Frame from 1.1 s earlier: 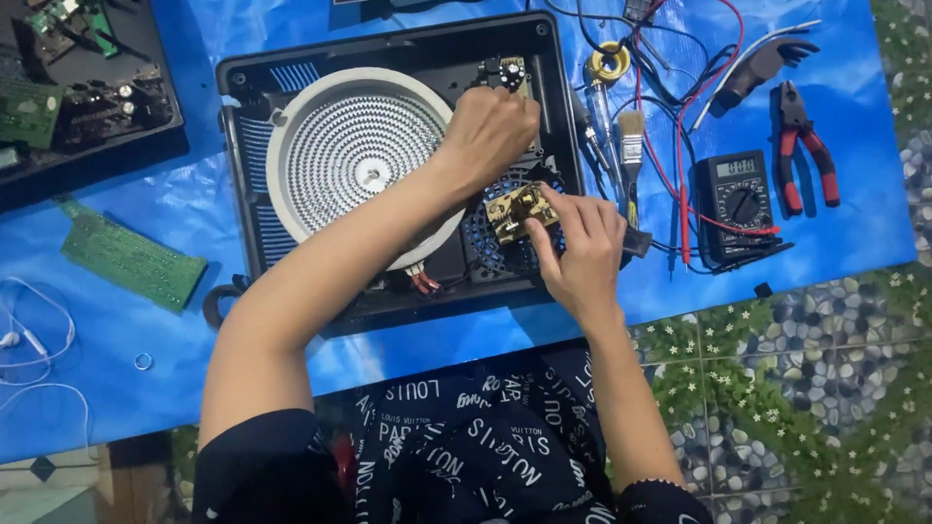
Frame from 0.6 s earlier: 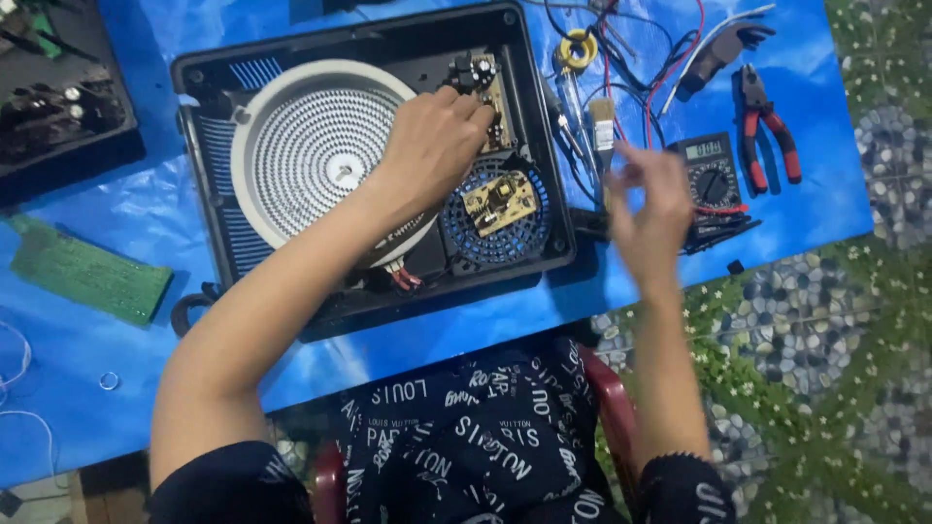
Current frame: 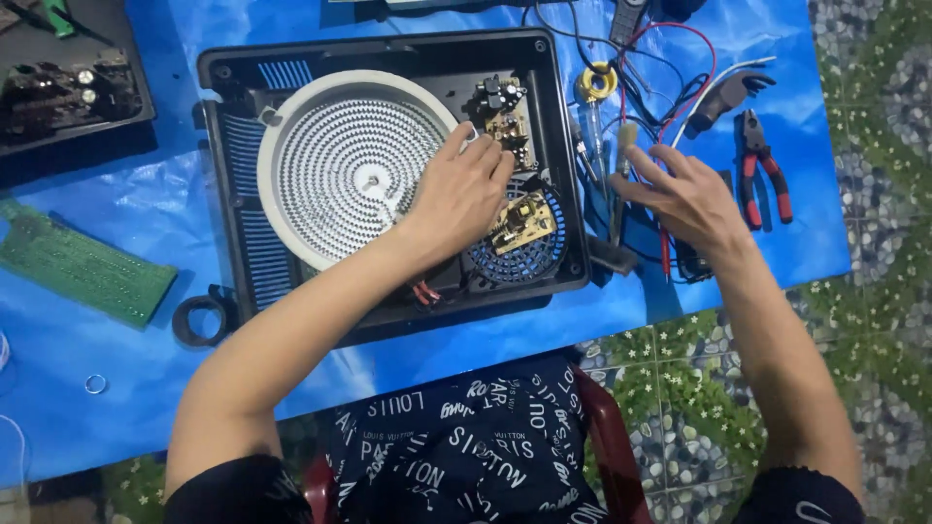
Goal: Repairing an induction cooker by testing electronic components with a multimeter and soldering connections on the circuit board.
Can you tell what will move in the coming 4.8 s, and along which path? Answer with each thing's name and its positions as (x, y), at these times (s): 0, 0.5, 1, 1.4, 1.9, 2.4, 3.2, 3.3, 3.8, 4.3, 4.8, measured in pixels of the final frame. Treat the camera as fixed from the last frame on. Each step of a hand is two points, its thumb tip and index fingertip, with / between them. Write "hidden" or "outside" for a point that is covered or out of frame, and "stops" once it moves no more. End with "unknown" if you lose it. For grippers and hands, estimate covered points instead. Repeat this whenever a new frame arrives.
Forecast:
small paintbrush with dark handle: (622, 172) (618, 82) (542, 89) (540, 96) (629, 141) (618, 149) stops
left hand: (505, 200)/(505, 155) (500, 191)/(505, 154) (504, 197)/(500, 149) (504, 195)/(502, 149) (464, 139)/(467, 93) (296, 196)/(265, 127) (314, 248)/(263, 150) (315, 246)/(265, 148) (314, 246)/(257, 153) (316, 248)/(265, 173) (309, 248)/(259, 178)
right hand: (642, 178)/(619, 182) (575, 92)/(582, 87) (543, 86)/(547, 74) (516, 111)/(521, 99) (632, 147)/(611, 136) (625, 183)/(600, 145) (437, 260)/(417, 237) (436, 259)/(417, 236) (435, 256)/(421, 228) (433, 263)/(438, 220) (639, 206)/(650, 183)

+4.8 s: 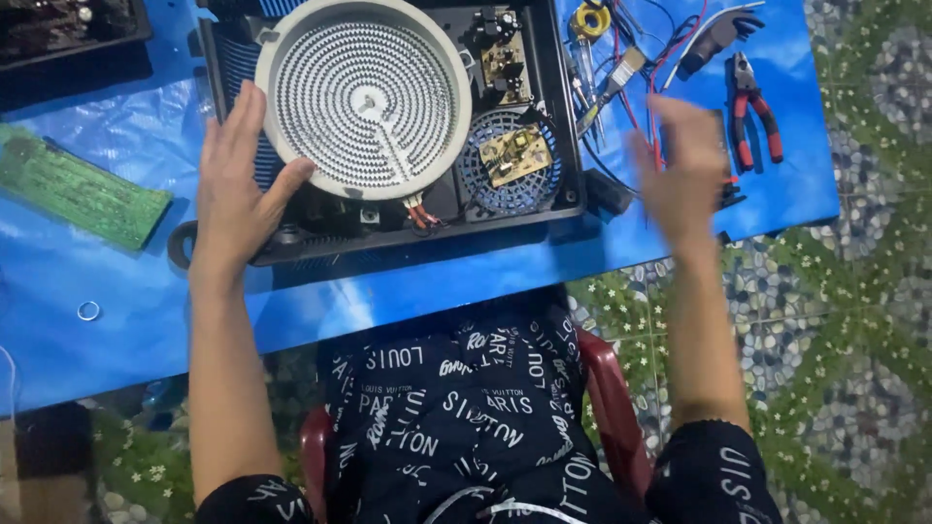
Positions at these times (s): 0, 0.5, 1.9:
red multimeter probe: (659, 176) (658, 176) (735, 140)
right hand: (635, 127)/(645, 100) (664, 190)/(672, 188) (708, 158)/(716, 155)

